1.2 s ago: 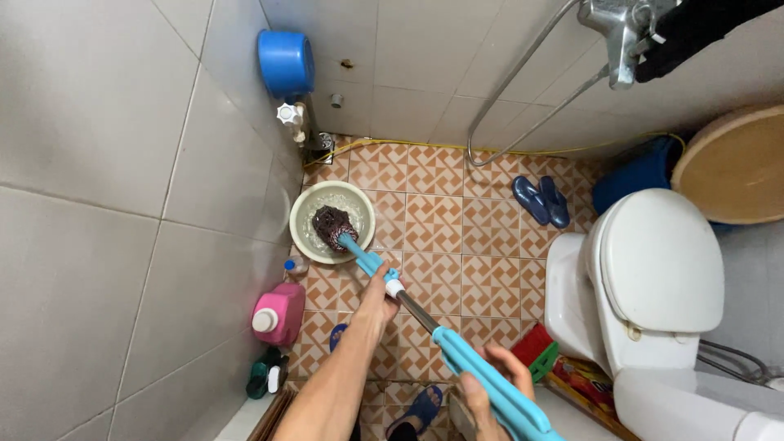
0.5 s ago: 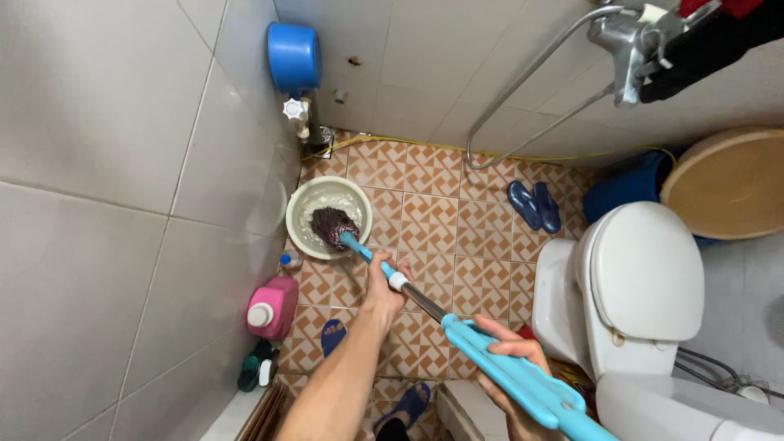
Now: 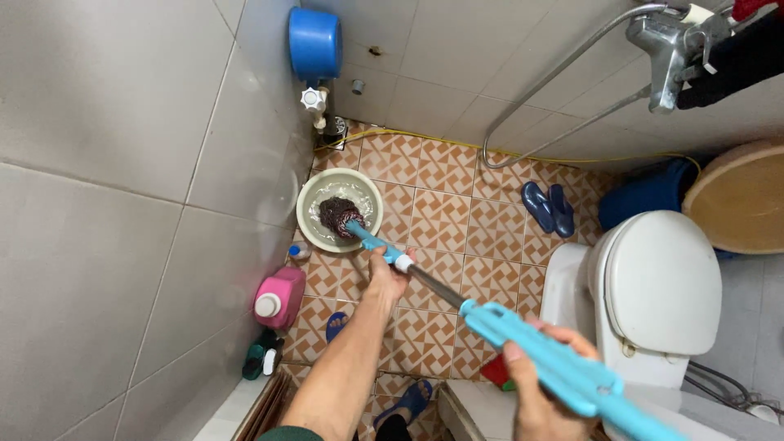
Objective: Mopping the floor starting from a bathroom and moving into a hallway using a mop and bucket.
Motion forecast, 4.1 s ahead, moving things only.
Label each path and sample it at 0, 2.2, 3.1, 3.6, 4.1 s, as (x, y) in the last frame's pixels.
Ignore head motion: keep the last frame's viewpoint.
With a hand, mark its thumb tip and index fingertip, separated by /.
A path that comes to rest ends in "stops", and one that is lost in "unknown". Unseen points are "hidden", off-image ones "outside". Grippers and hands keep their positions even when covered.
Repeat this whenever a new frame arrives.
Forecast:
blue-handled twist mop: (439, 288) (429, 309) (467, 294) stops
left hand: (385, 248)/(398, 252) (362, 225)/(358, 239) (416, 249)/(418, 251) (413, 243)/(411, 250) (395, 261)/(403, 261)
right hand: (511, 352)/(547, 333) outside/(691, 405) (550, 377)/(553, 352) (552, 345)/(562, 342) (573, 348)/(578, 344)

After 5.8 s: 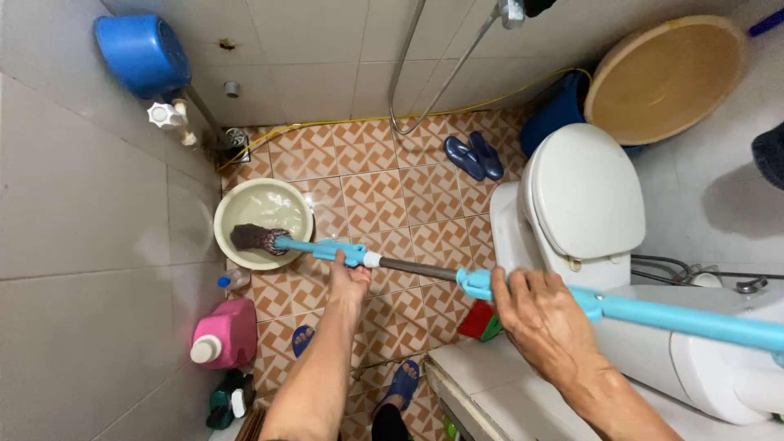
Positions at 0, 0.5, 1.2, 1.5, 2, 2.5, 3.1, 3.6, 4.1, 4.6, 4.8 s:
blue-handled twist mop: (420, 268) (421, 308) (437, 347) (426, 364) (409, 360) (409, 354) (430, 357) (451, 366) (457, 378) stops
left hand: (338, 250)/(351, 247) (329, 271)/(341, 255) (352, 278)/(345, 285) (344, 279)/(335, 286) (337, 274)/(335, 284) (326, 272)/(329, 278) (331, 269)/(338, 282) (340, 262)/(348, 273) (349, 277)/(356, 287) stops
right hand: (507, 294)/(497, 270) (488, 368)/(540, 365) (525, 431)/outside outside outside outside outside outside/(578, 436) outside/(554, 423) outside outside/(554, 423)

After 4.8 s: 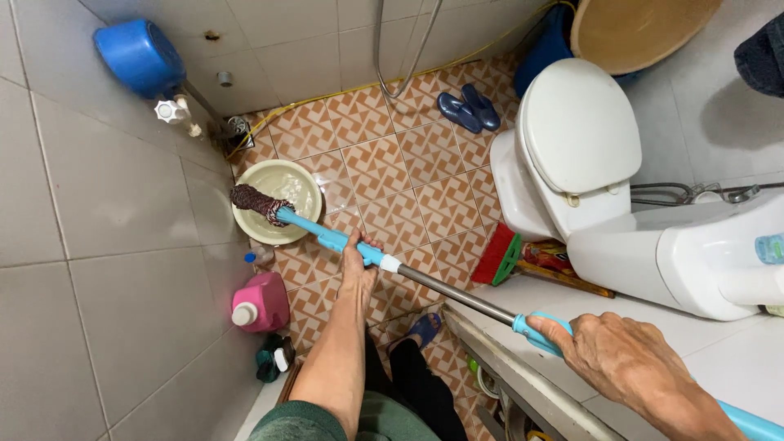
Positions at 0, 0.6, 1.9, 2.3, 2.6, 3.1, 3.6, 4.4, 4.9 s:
blue-handled twist mop: (457, 295) (443, 259) (505, 327) (474, 352) outside outside outside outside outside
left hand: (358, 228)/(363, 236) (369, 218)/(366, 221) (420, 291)/(424, 297) (410, 343)/(414, 348) (405, 392)/(411, 399) outside outside outside outside
right hand: (605, 343)/(533, 316) (487, 361)/(500, 326) unknown

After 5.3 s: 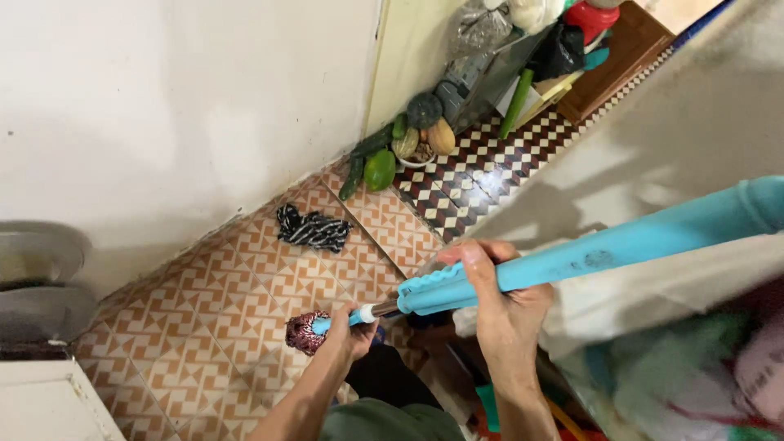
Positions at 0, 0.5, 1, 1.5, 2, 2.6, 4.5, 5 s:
blue-handled twist mop: (387, 307) (423, 198) (456, 135) (481, 94) (522, 104) (601, 74) hidden hidden
left hand: (356, 302)/(364, 309) (395, 220)/(402, 230) (435, 172)/(439, 185) (465, 138)/(468, 148) (502, 139)/(505, 142) (577, 105)/(580, 109) unknown
right hand: (469, 249)/(448, 258) (501, 98)/(487, 109) (519, 20)/(510, 30) outside/(531, 7) (569, 44)/(563, 50) (651, 27)/(647, 30) unknown

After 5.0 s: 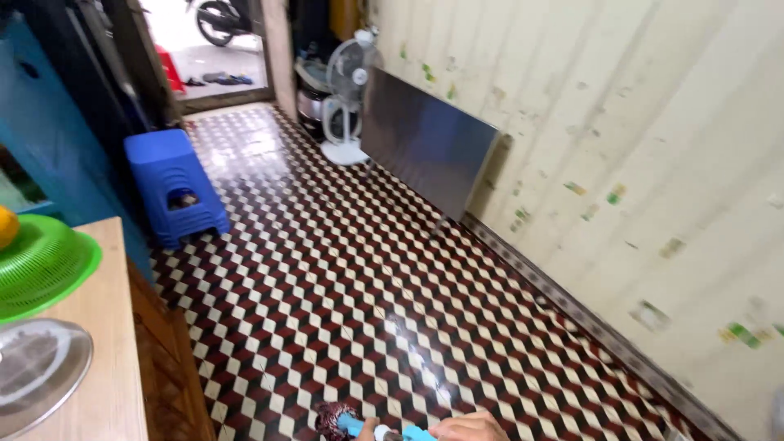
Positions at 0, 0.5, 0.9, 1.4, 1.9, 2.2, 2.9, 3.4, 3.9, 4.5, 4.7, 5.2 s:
blue-handled twist mop: hidden (366, 280) (315, 176) (272, 142) (274, 119) (267, 103) (221, 69) (211, 59) (204, 43) (186, 34) (178, 20) (179, 23)

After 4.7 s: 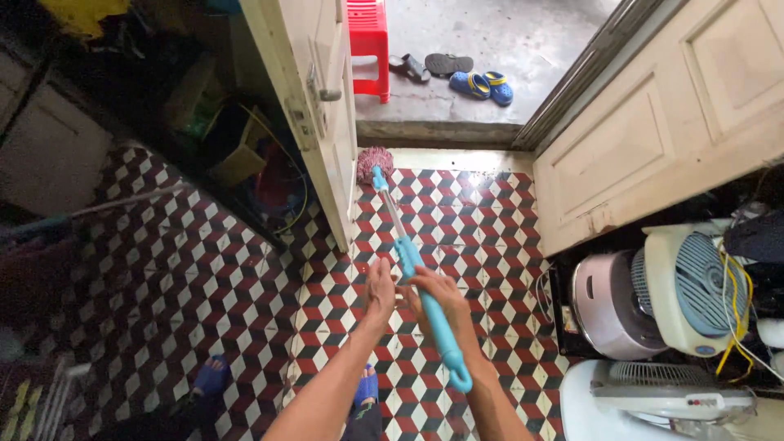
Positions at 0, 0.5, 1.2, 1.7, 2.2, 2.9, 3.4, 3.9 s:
blue-handled twist mop: (397, 224) (396, 220) outside outside outside (254, 318) outside outside
left hand: (388, 262)/(385, 261) (431, 269)/(428, 262) outside outside outside (298, 337)/(288, 310) outside outside
right hand: (407, 298)/(405, 284) (418, 312)/(427, 292) outside outside outside outside outside outside

